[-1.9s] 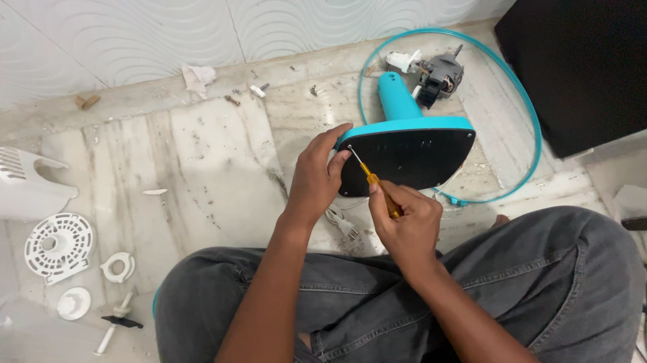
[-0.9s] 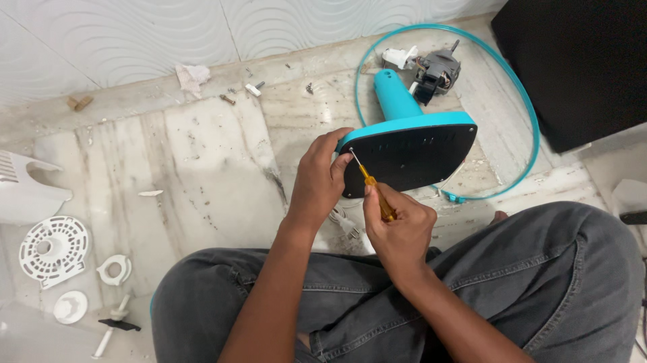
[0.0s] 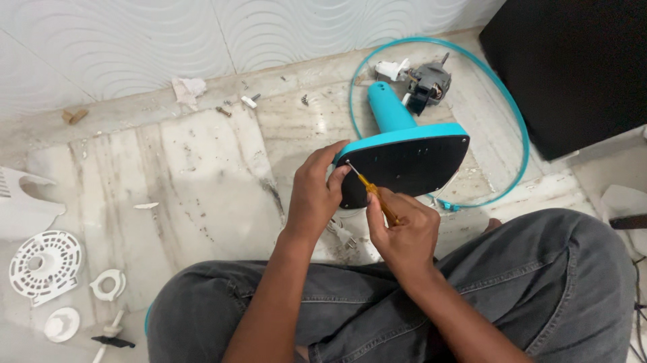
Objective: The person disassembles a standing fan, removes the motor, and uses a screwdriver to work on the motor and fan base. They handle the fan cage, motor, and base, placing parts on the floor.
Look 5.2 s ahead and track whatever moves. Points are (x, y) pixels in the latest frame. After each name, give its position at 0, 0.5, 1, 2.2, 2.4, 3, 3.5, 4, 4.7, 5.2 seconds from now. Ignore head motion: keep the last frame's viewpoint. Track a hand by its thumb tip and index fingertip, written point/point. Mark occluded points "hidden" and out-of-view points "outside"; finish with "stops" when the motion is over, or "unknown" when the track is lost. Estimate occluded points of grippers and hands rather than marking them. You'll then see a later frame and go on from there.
yellow-handled screwdriver: (371, 189) (364, 193) (366, 190) (359, 201) (362, 200) (355, 199) (363, 197) (356, 201) stops
right hand: (372, 196)/(375, 191) (363, 199)/(367, 188) (368, 194)/(356, 207) (360, 205)/(346, 215) (362, 206)/(364, 204) (361, 202)/(345, 204) (362, 203)/(363, 188) (366, 197)/(351, 208) stops

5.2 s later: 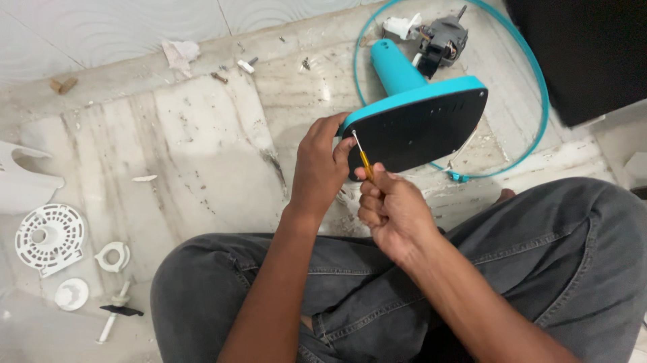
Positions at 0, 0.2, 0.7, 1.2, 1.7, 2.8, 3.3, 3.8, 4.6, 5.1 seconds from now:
yellow-handled screwdriver: (369, 169) (373, 164) (373, 154) stops
small silver screw: (354, 132) (353, 132) (349, 127) (344, 120) (345, 120) (347, 121) (347, 124) (345, 124) (346, 124) (350, 121)
left hand: (350, 139)/(349, 117) (352, 136)/(349, 116) (348, 133)/(344, 110) (343, 123)/(338, 103) (344, 122)/(340, 96) (345, 125)/(342, 98) stops
right hand: (378, 164)/(361, 175) (380, 163)/(367, 174) (369, 160)/(373, 148) (367, 165)/(371, 140) (375, 161)/(379, 155) (371, 160)/(372, 155) (366, 166)/(366, 152) (376, 159)/(376, 146) (377, 151)/(376, 150) (375, 168)/(362, 155)

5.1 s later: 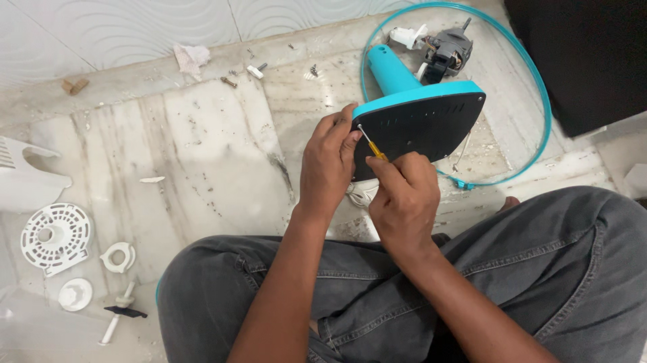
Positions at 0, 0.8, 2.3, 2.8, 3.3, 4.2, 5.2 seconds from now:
right hand: (383, 171)/(371, 159) (382, 169)/(379, 164) (383, 164)/(389, 156) (394, 158)/(401, 139) (381, 166)/(386, 154) (384, 169)/(385, 154) (382, 178)/(373, 165)

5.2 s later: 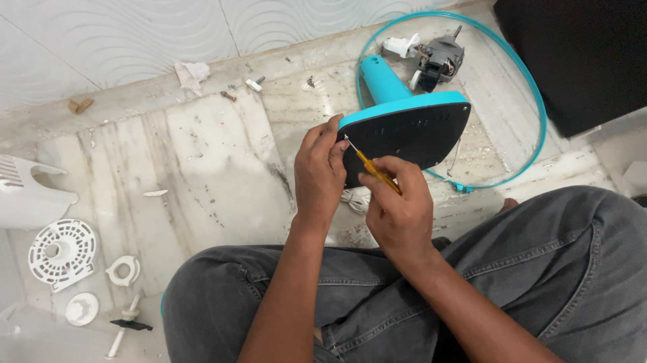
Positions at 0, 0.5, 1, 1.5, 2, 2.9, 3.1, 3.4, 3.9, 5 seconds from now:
left hand: (345, 139)/(340, 114) (343, 138)/(339, 113) (339, 137)/(336, 111) (341, 139)/(338, 113) (341, 139)/(336, 112) (340, 139)/(338, 120) (340, 140)/(340, 128) (342, 138)/(336, 138) (339, 134)/(333, 139) (262, 160)/(261, 155)
right hand: (375, 184)/(364, 171) (376, 173)/(375, 156) (355, 184)/(371, 163) (371, 183)/(364, 173) (369, 172)/(372, 164) (379, 172)/(373, 166) (380, 175)/(375, 167) stops

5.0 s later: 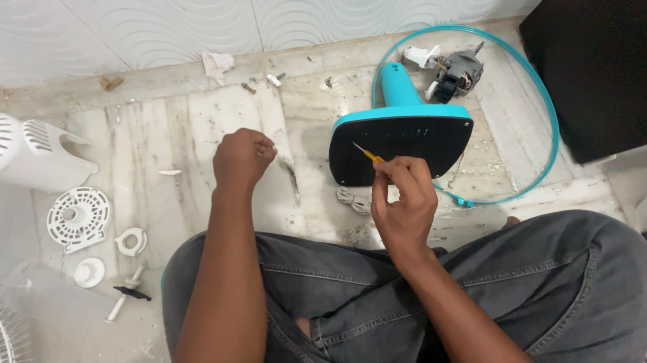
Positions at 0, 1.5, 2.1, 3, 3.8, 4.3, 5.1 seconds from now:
yellow-handled screwdriver: (377, 160) (377, 160) (505, 116) (456, 155) (449, 152) stops
turquoise and black fan base: (400, 135) (400, 135) (406, 132) (377, 125) (381, 125) stops
left hand: (272, 153)/(271, 148) (274, 137)/(267, 132) (373, 142)/(358, 102) (428, 126)/(431, 101) (435, 118)/(433, 99) (435, 120)/(432, 101) (439, 128)/(435, 106)
right hand: (382, 172)/(379, 167) (380, 171)/(380, 162) (491, 122)/(504, 100) (461, 153)/(443, 162) (448, 155)/(450, 152) (445, 153)/(449, 150) (442, 155)/(443, 159)

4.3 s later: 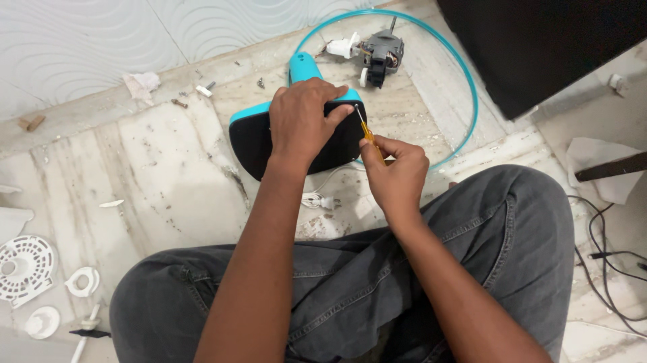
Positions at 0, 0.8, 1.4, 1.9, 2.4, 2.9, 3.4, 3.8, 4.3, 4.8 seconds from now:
left hand: (351, 109)/(344, 91) (355, 116)/(346, 95) (355, 115)/(347, 96) (354, 117)/(347, 97) (355, 114)/(346, 95) (353, 117)/(345, 98) (355, 116)/(347, 96) (355, 117)/(345, 99) (354, 116)/(346, 98) (349, 120)/(362, 105)
right hand: (366, 140)/(371, 136) (364, 142)/(368, 146) (362, 137)/(363, 148) (365, 140)/(360, 163) (367, 136)/(374, 153) (366, 148)/(359, 146) (373, 138)/(373, 128) (379, 133)/(380, 120) (370, 140)/(367, 115) (369, 140)/(373, 115)

